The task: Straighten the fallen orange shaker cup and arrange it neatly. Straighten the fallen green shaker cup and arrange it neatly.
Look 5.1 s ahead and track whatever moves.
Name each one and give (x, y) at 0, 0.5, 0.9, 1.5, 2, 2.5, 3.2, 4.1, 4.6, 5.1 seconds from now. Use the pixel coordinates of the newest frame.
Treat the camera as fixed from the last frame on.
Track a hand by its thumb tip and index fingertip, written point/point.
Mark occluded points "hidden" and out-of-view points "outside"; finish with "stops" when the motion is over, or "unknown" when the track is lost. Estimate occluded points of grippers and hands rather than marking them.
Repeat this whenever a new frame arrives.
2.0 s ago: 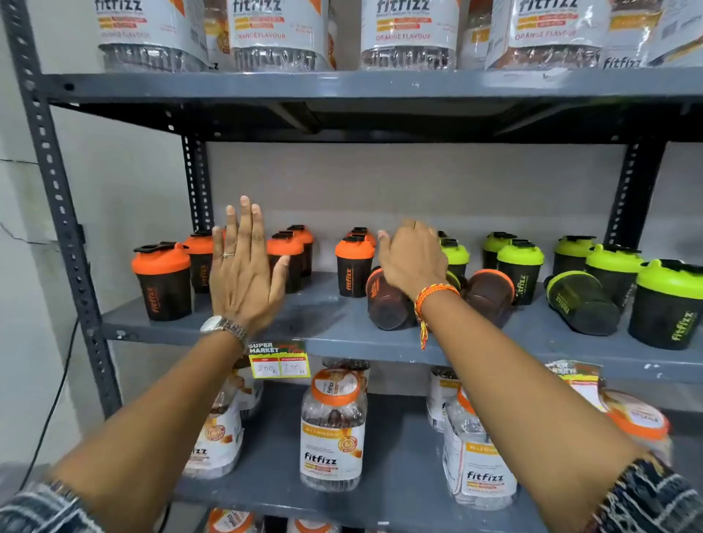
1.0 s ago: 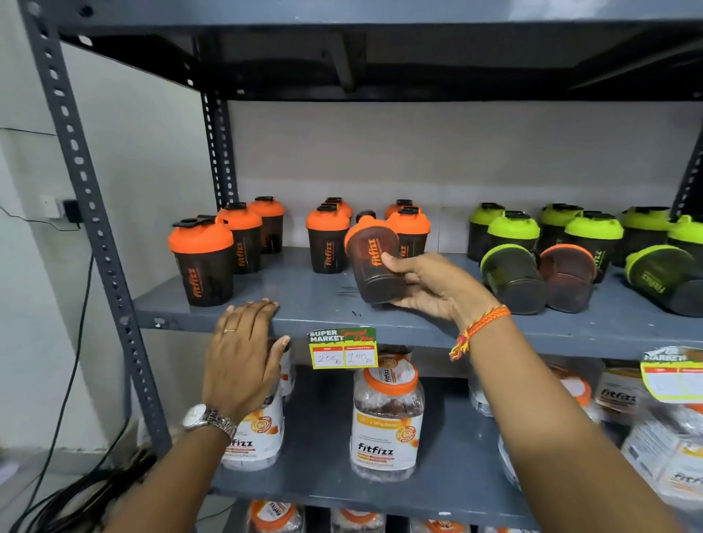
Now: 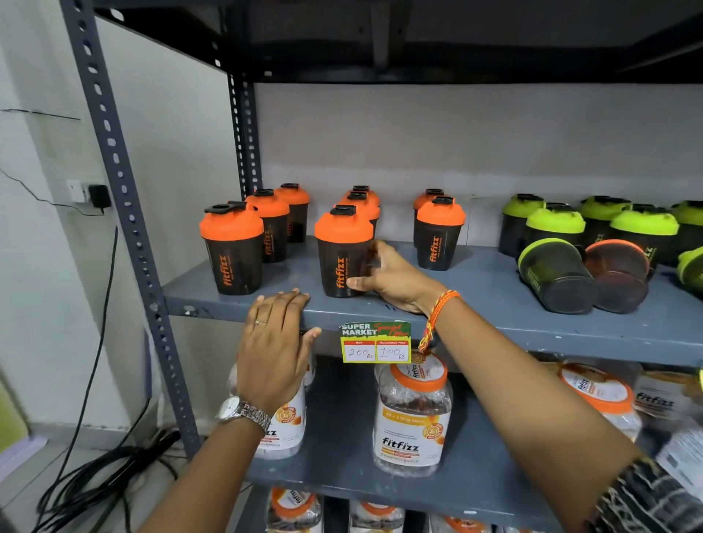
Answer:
green-lidded shaker cup: (557, 276) (557, 276) (557, 276) (580, 278) (575, 255) (580, 265) stops
orange-lidded shaker cup: (616, 276) (616, 276) (616, 276) (616, 276) (616, 276) (616, 276) (616, 276) (681, 243) (592, 183) (450, 256)
left hand: (313, 323)/(302, 301) (321, 318)/(314, 296) (445, 317)/(421, 284) (504, 358)/(487, 317) (503, 358)/(487, 317) (504, 356)/(487, 317) (508, 353)/(487, 318) (501, 364)/(489, 316) (463, 371)/(454, 317) (466, 375)/(454, 318)
right hand: (349, 287)/(353, 254) (398, 271)/(411, 227) (540, 248)/(592, 246) (572, 261)/(601, 277) (580, 284)/(578, 265) (582, 298)/(582, 263) (665, 265)/(671, 243) outside (592, 216)/(589, 193) (458, 287)/(450, 253)

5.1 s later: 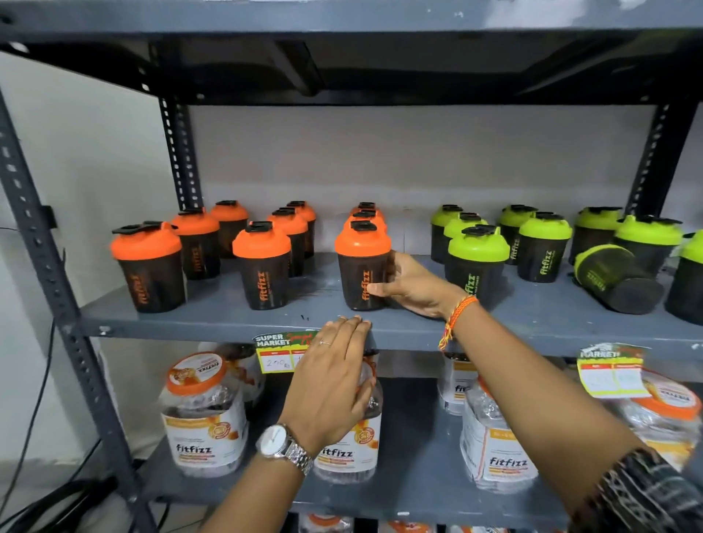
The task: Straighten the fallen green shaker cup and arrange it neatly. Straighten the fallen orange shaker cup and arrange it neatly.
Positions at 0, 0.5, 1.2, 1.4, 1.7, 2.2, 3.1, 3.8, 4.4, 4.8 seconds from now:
green-lidded shaker cup: (477, 265) (477, 265) (477, 265) (477, 265) (477, 265) (477, 265) (477, 265) (477, 269) (499, 271) (502, 271)
green-lidded shaker cup: (617, 279) (617, 279) (617, 279) (623, 279) (616, 272) (614, 280) (592, 270) (592, 270) (602, 274) (603, 275)
left hand: (369, 378)/(361, 324) (372, 379)/(362, 326) (458, 369)/(440, 323) (465, 361)/(447, 323) (458, 358)/(445, 321) (456, 360)/(444, 322) (473, 348)/(453, 329) (466, 311)/(464, 273) (500, 315)/(484, 283) (499, 316)/(496, 284)
right hand: (367, 294)/(361, 264) (370, 299)/(362, 268) (589, 226)/(591, 207) (609, 257)/(638, 261) (608, 274)/(634, 257) (613, 262)/(609, 278) (592, 307)/(591, 270) (593, 308)/(590, 270) (616, 316)/(606, 281) (618, 318)/(610, 283)

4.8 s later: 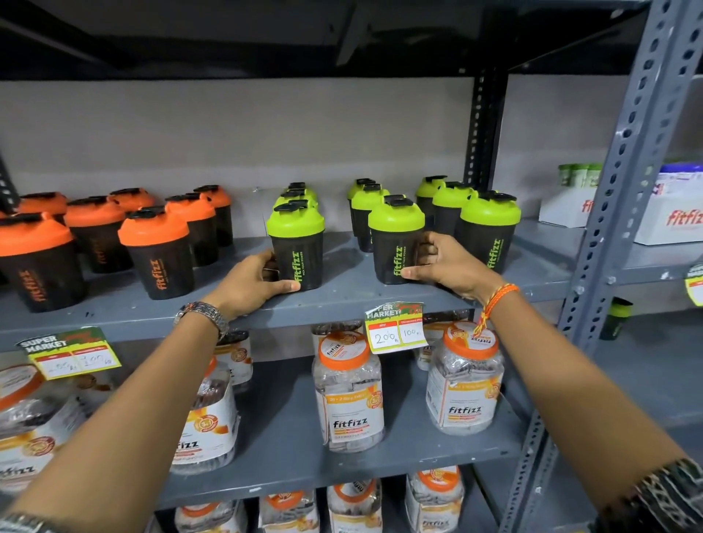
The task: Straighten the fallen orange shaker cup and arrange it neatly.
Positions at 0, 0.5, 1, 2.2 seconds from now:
orange-lidded shaker cup: (158, 253) (158, 253) (158, 253) (144, 257)
left hand: (299, 289)/(297, 258) (297, 294)/(272, 247) (51, 277)/(16, 255) (29, 306)/(36, 267)
right hand: (404, 278)/(404, 246) (396, 278)/(430, 224) (208, 278)/(235, 213) (120, 302)/(162, 258)

